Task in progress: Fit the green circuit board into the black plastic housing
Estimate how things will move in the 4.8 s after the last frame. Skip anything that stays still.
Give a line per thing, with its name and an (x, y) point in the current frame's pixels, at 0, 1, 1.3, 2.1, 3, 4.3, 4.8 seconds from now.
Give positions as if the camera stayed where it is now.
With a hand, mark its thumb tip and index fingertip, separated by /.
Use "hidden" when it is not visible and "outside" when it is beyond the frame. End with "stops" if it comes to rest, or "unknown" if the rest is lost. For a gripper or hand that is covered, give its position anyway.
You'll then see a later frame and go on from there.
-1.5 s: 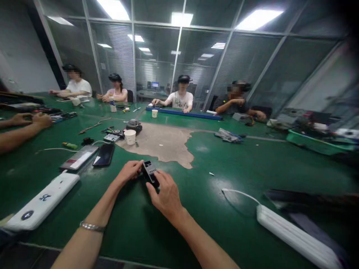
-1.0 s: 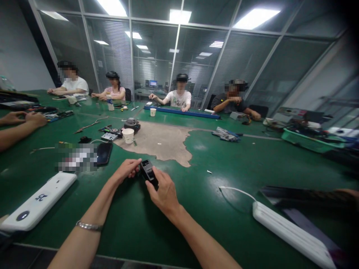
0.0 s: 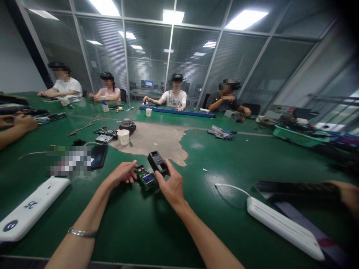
black plastic housing: (158, 164) (148, 170) (144, 171) (141, 175) (158, 170) (142, 170) (141, 176)
right hand: (159, 172)/(166, 158) (149, 177)/(150, 170) (146, 180)/(149, 169) (141, 185)/(146, 176) (159, 176)/(162, 170) (142, 177)/(147, 172) (139, 186)/(148, 169)

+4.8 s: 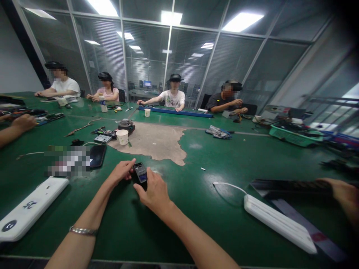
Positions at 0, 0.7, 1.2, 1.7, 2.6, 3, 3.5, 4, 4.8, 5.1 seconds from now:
black plastic housing: (140, 175) (156, 166) (156, 170) (156, 167) (140, 172) (141, 175) (141, 174) (156, 168) (156, 166) (144, 169)
right hand: (139, 185)/(147, 168) (156, 172)/(161, 162) (156, 178)/(163, 165) (156, 173)/(158, 165) (140, 180)/(145, 171) (140, 181)/(147, 174) (140, 182)/(147, 173) (157, 174)/(159, 167) (157, 173)/(159, 166) (144, 176)/(148, 172)

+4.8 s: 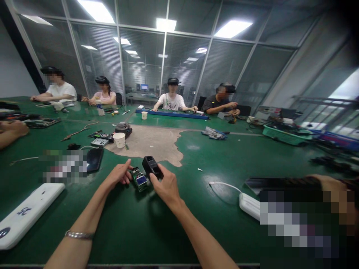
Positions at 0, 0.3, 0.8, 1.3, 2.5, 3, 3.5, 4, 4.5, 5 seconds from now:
black plastic housing: (152, 168) (140, 171) (137, 178) (140, 173) (149, 167) (137, 177) (138, 177) (140, 172) (152, 171) (151, 172)
right hand: (153, 174)/(155, 168) (141, 178)/(144, 174) (136, 188)/(143, 176) (139, 180)/(146, 170) (150, 174)/(152, 164) (138, 184)/(140, 173) (137, 186)/(144, 173) (141, 180)/(148, 166) (153, 177)/(156, 169) (153, 179)/(155, 168)

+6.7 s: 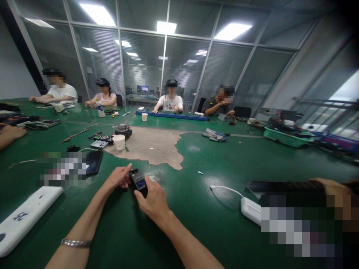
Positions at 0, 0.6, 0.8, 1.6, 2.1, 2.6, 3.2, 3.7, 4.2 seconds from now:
black plastic housing: (139, 182) (146, 170) (153, 172) (145, 174) (140, 177) (138, 178) (139, 181) (141, 178) (153, 173)
right hand: (139, 192)/(145, 176) (148, 179)/(151, 169) (155, 177)/(156, 171) (147, 181)/(150, 169) (140, 188)/(144, 173) (139, 187)/(143, 174) (139, 192)/(144, 184) (140, 186)/(145, 180) (155, 178)/(157, 174)

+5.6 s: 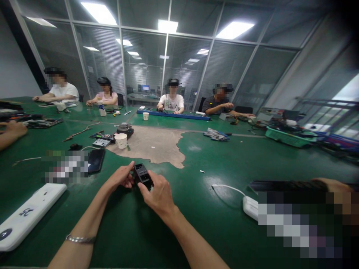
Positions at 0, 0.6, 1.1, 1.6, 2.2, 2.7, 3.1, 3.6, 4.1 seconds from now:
black plastic housing: (142, 176) (141, 181) (143, 175) (158, 169) (157, 171) (156, 169) (145, 174) (141, 181) (142, 180)
right hand: (143, 184)/(147, 173) (139, 192)/(147, 177) (145, 181)/(148, 174) (160, 174)/(164, 167) (158, 178)/(165, 165) (157, 175)/(161, 165) (146, 183)/(150, 169) (142, 191)/(146, 174) (143, 189)/(148, 174)

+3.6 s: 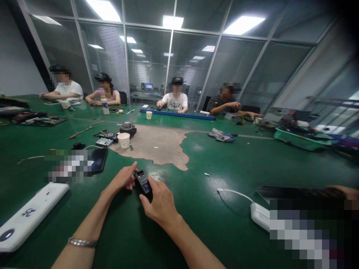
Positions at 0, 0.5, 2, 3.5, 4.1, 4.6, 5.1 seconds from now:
black plastic housing: (144, 184) (144, 183) (153, 172) (145, 185) (157, 171) (158, 176) (153, 174)
right hand: (144, 195)/(149, 177) (145, 192)/(151, 177) (154, 180)/(158, 167) (144, 195)/(151, 178) (158, 177)/(162, 169) (161, 184)/(166, 172) (155, 180)/(158, 169)

